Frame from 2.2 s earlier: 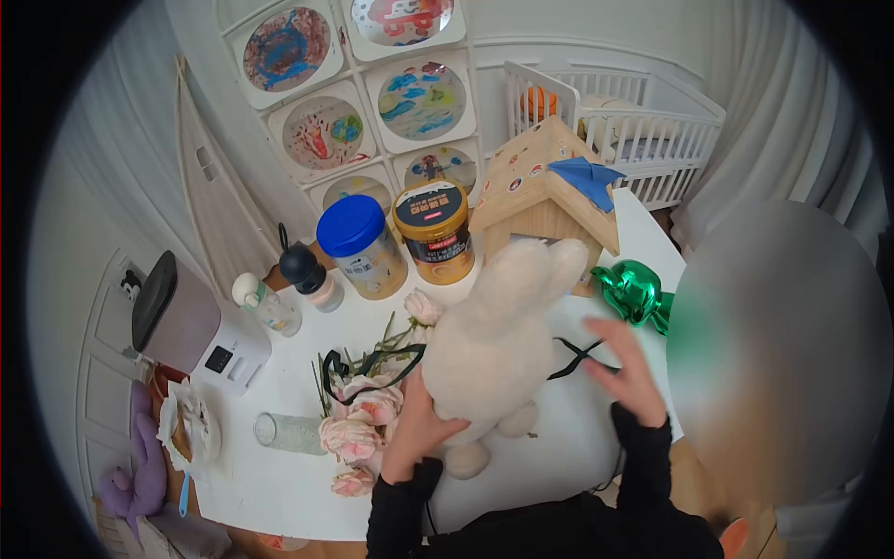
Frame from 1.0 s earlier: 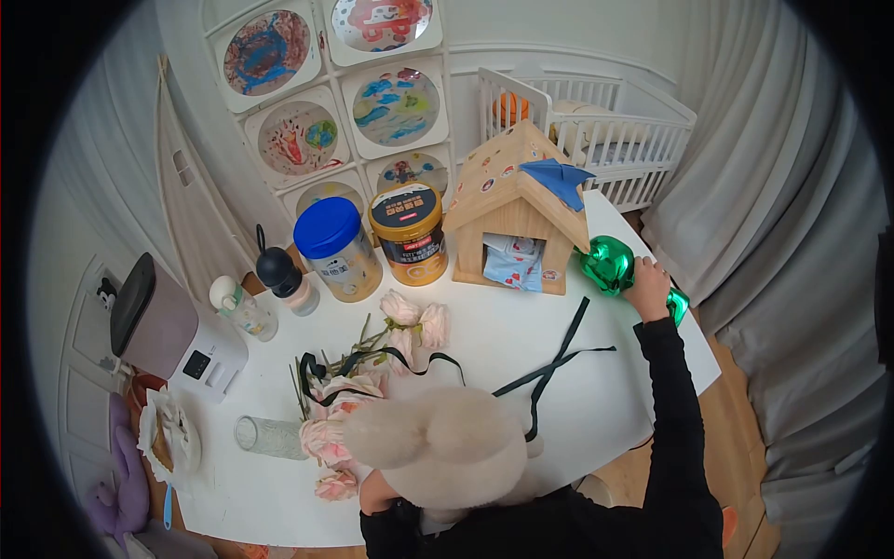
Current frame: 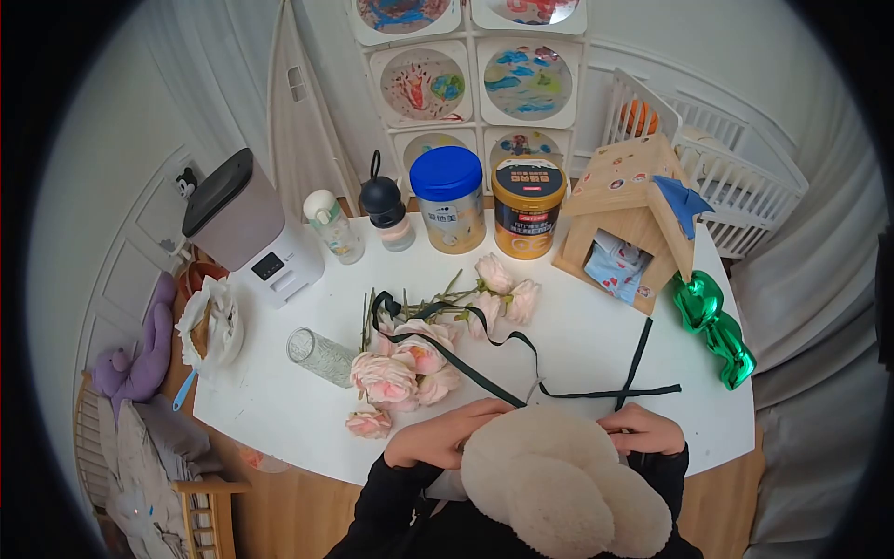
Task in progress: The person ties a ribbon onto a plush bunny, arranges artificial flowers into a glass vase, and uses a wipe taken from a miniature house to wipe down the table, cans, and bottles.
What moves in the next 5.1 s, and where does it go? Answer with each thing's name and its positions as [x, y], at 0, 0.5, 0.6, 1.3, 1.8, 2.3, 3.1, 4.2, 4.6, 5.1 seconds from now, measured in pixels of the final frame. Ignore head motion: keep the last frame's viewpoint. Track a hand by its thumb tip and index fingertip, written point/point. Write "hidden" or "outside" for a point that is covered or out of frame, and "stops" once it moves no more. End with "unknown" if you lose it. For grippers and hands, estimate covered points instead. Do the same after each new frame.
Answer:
cream plush bunny: [538, 472] [536, 476] [531, 476] [537, 448] [537, 448] [537, 448] [537, 448] [537, 448] [537, 448] [568, 404]
dark green ribbon: [528, 391] [532, 379] [533, 373] [501, 349] [542, 353] [565, 295] [623, 335] [619, 342] [605, 352] [593, 364]
left hand: [486, 466]/[522, 421] [492, 476]/[519, 424] [483, 474]/[512, 424] [459, 419]/[489, 369] [477, 374]/[474, 365] [365, 317]/[377, 329] [428, 348]/[431, 335] [372, 321]/[362, 336] [386, 319]/[379, 313] [530, 422]/[508, 347]
right hand: [601, 446]/[584, 438] [532, 391]/[533, 346] [533, 379]/[535, 341] [519, 360]/[521, 351] [606, 351]/[607, 344] [667, 322]/[668, 323] [702, 358]/[702, 349] [715, 373]/[718, 372] [705, 395]/[706, 395] [727, 403]/[729, 397]

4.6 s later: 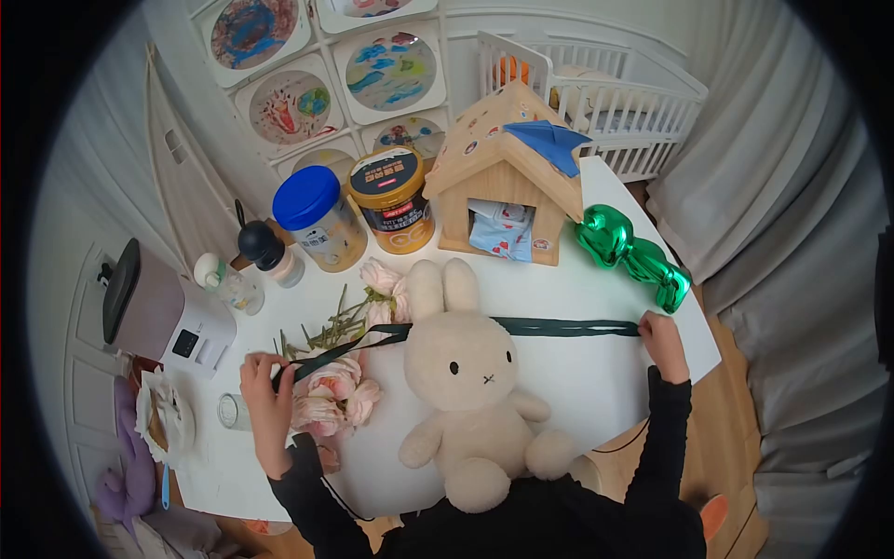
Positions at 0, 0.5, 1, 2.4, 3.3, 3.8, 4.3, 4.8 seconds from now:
dark green ribbon: [503, 326] [509, 334] [521, 360] [362, 361] [440, 405] [406, 427] [408, 414] [411, 411]
left hand: [282, 363]/[274, 360] [452, 417]/[407, 349] [432, 420]/[387, 354] [402, 380]/[400, 348] [409, 421]/[408, 413] [410, 444]/[413, 425] [403, 486]/[411, 479] [396, 476]/[406, 470]
right hand: [644, 328]/[645, 327] [672, 328]/[671, 322] [686, 331]/[686, 325] [489, 364]/[471, 351] [561, 365]/[556, 356] [513, 378]/[496, 353] [361, 409]/[337, 399] [468, 502]/[472, 475]

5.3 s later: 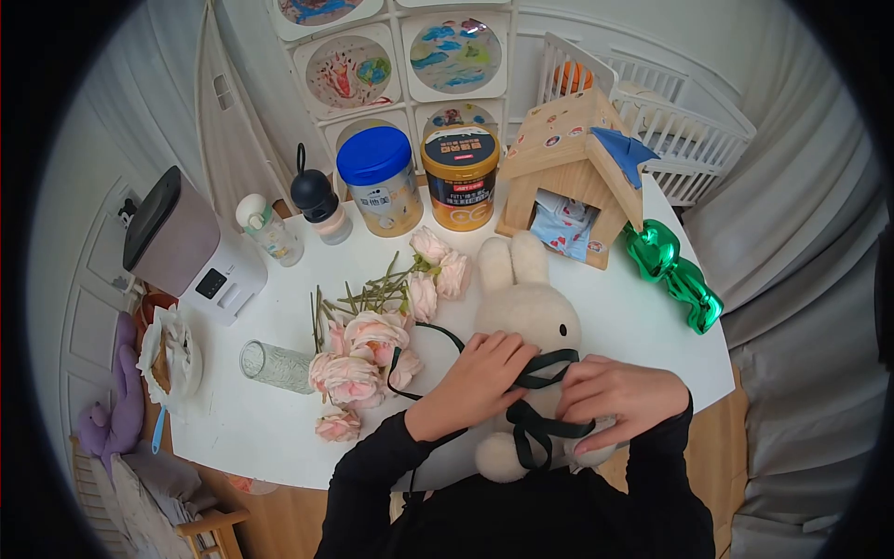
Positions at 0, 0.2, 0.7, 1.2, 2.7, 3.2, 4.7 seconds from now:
dark green ribbon: [534, 380] [544, 379] [545, 381] [550, 386] [556, 383] [556, 382] [545, 372]
left hand: [521, 391]/[537, 357] [522, 389]/[528, 375] [519, 387]/[523, 379] [517, 421]/[527, 390] [526, 397]/[527, 379] [525, 400]/[525, 385] [528, 396]/[529, 376]
right hand: [581, 453]/[570, 426] [540, 480]/[519, 455] [668, 369]/[635, 364] [635, 353]/[624, 318] [592, 388]/[590, 374] [587, 378]/[581, 367] [559, 368]/[537, 359]

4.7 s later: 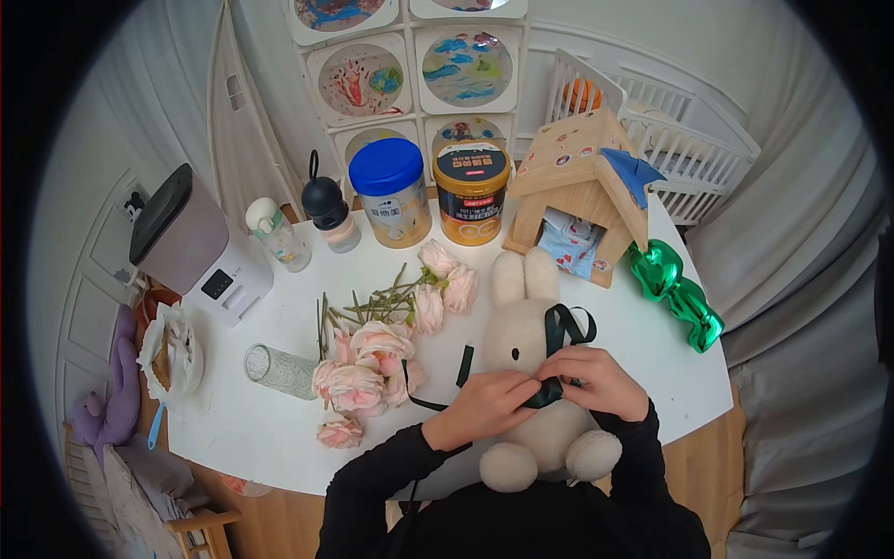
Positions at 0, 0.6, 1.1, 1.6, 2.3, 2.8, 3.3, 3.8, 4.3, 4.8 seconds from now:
dark green ribbon: [549, 387] [545, 378] [546, 384] [544, 387] [549, 397] [554, 390] [540, 398] [554, 399] [569, 412] [562, 410]
left hand: [531, 410]/[533, 390] [532, 401]/[548, 388] [540, 397]/[544, 405] [538, 386]/[543, 396] [535, 384]/[538, 397] [535, 385]/[539, 396] [528, 396]/[528, 395] [518, 411]/[510, 402] [512, 418]/[500, 409] [515, 407]/[503, 404]
right hand: [562, 383]/[542, 374] [558, 386]/[553, 380] [563, 398]/[565, 381] [547, 406]/[553, 385] [584, 443]/[597, 431] [680, 372]/[679, 377] [539, 421]/[548, 401] [581, 406]/[592, 405] [587, 426]/[593, 404] [577, 417]/[586, 413]

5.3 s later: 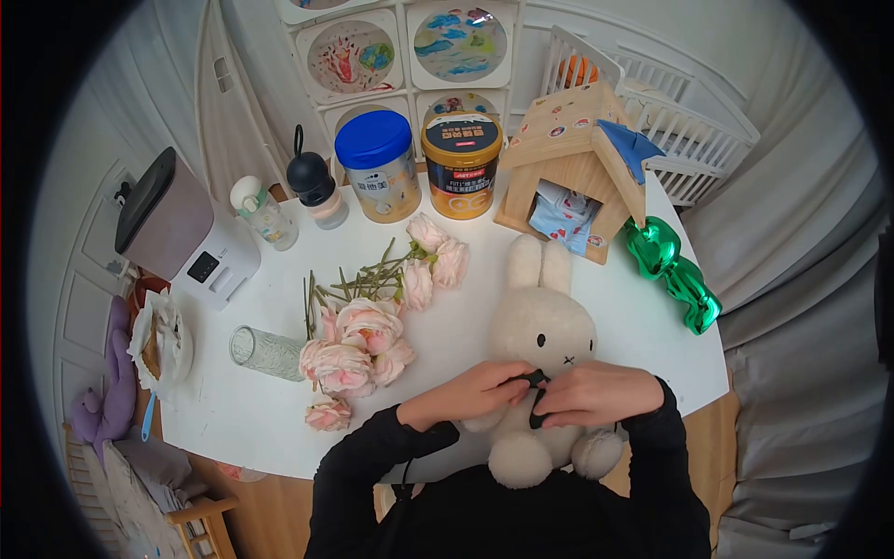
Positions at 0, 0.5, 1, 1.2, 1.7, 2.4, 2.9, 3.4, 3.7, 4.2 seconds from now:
dark green ribbon: [538, 383] [535, 370] [513, 378] [515, 365] [509, 378] [501, 385] [495, 378] [498, 384] [491, 381] [493, 377]
left hand: [528, 391]/[537, 386] [540, 389]/[535, 372] [525, 384]/[522, 364] [510, 376]/[512, 363] [491, 385]/[497, 373] [488, 389]/[498, 398] [490, 384]/[495, 390] [486, 383]/[493, 391] [480, 376]/[491, 383] [485, 377]/[493, 381]
right hand: [550, 427]/[547, 411] [535, 380]/[529, 371] [549, 372]/[538, 362] [536, 355]/[531, 346] [529, 349]/[527, 346] [516, 405]/[524, 385] [513, 390]/[518, 382] [524, 404]/[523, 386] [508, 400]/[511, 382] [509, 400]/[510, 386]

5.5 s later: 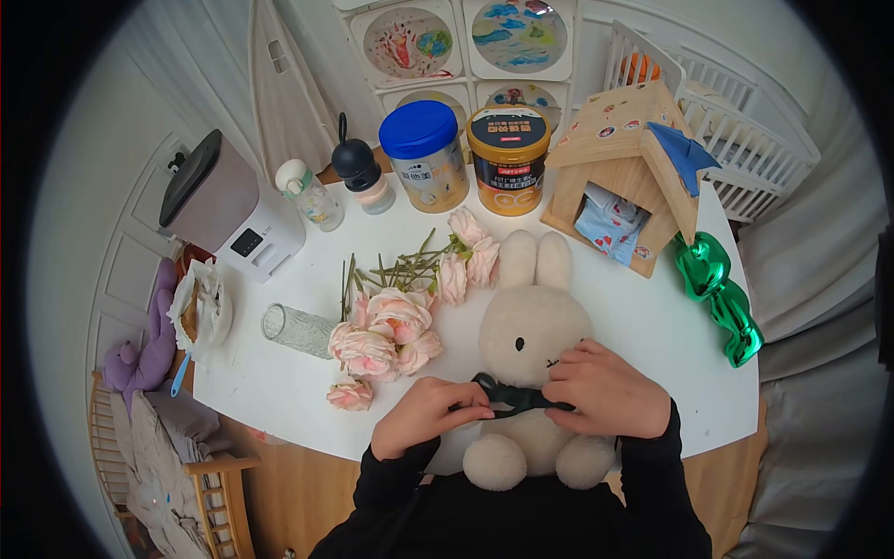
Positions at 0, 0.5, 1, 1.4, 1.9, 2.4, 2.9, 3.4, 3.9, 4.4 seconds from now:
dark green ribbon: [518, 398] [522, 390] [501, 391] [519, 398] [523, 394] [558, 392] [561, 388] [551, 384] [560, 388] [524, 389]
left hand: [488, 415]/[483, 409] [474, 436]/[473, 435] [484, 392]/[486, 384] [502, 411]/[502, 399] [505, 398]/[505, 372] [550, 411]/[580, 367] [535, 421]/[548, 411] [535, 404]/[540, 393] [543, 393]/[569, 363] [507, 377]/[507, 371]
right hand: [555, 416]/[565, 406] [565, 361]/[580, 353] [518, 435]/[503, 428] [534, 449]/[532, 435] [559, 455]/[575, 434] [569, 467]/[590, 441] [583, 445]/[589, 428] [619, 485]/[609, 478] [608, 393]/[612, 371] [561, 403]/[556, 394]

